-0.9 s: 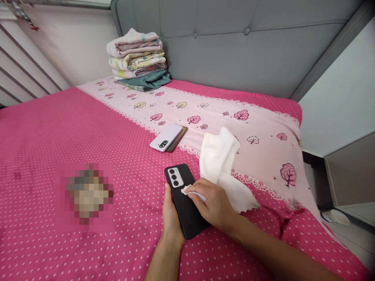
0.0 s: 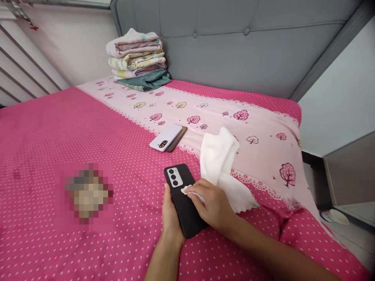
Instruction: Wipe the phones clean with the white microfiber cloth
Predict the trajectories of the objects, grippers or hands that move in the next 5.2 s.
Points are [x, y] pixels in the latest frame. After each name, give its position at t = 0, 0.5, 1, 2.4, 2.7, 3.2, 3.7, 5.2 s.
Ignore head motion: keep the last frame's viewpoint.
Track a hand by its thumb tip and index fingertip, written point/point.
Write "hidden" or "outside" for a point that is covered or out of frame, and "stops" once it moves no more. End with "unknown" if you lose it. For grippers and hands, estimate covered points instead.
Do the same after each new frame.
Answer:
right hand: [193, 193]/[185, 193] [197, 188]/[190, 186] [189, 205]/[181, 206] [190, 202]/[182, 203] [189, 205]/[181, 206] [198, 188]/[190, 187] [192, 198]/[183, 198] [190, 204]/[182, 204]

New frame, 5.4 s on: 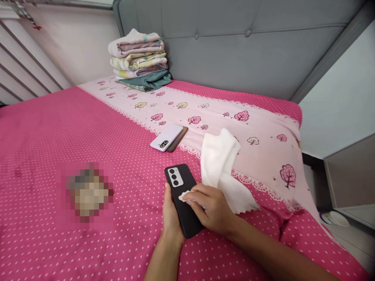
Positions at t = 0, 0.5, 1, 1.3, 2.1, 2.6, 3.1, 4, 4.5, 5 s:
right hand: [191, 200]/[183, 200] [195, 192]/[187, 191] [190, 204]/[183, 205] [195, 193]/[186, 192] [189, 208]/[181, 210] [193, 196]/[185, 195] [195, 198]/[187, 197] [193, 199]/[186, 198] [195, 196]/[188, 195] [192, 207]/[184, 208]

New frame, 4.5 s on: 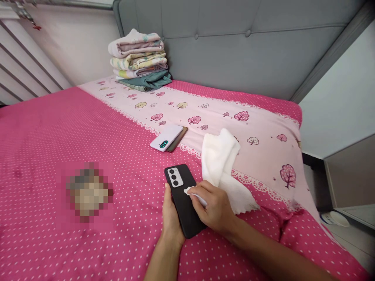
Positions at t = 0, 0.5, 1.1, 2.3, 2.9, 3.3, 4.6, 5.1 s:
right hand: [195, 196]/[188, 195] [191, 207]/[184, 208] [195, 196]/[187, 195] [192, 206]/[185, 207] [194, 199]/[186, 198] [195, 196]/[187, 195] [192, 204]/[185, 205] [194, 196]/[188, 194]

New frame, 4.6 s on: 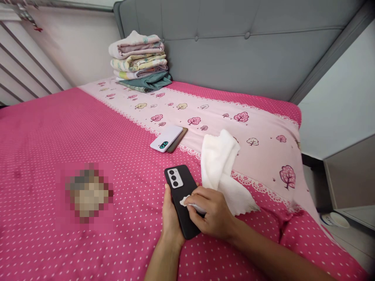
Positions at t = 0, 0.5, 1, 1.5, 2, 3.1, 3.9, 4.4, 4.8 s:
right hand: [192, 205]/[185, 206] [194, 197]/[187, 195] stops

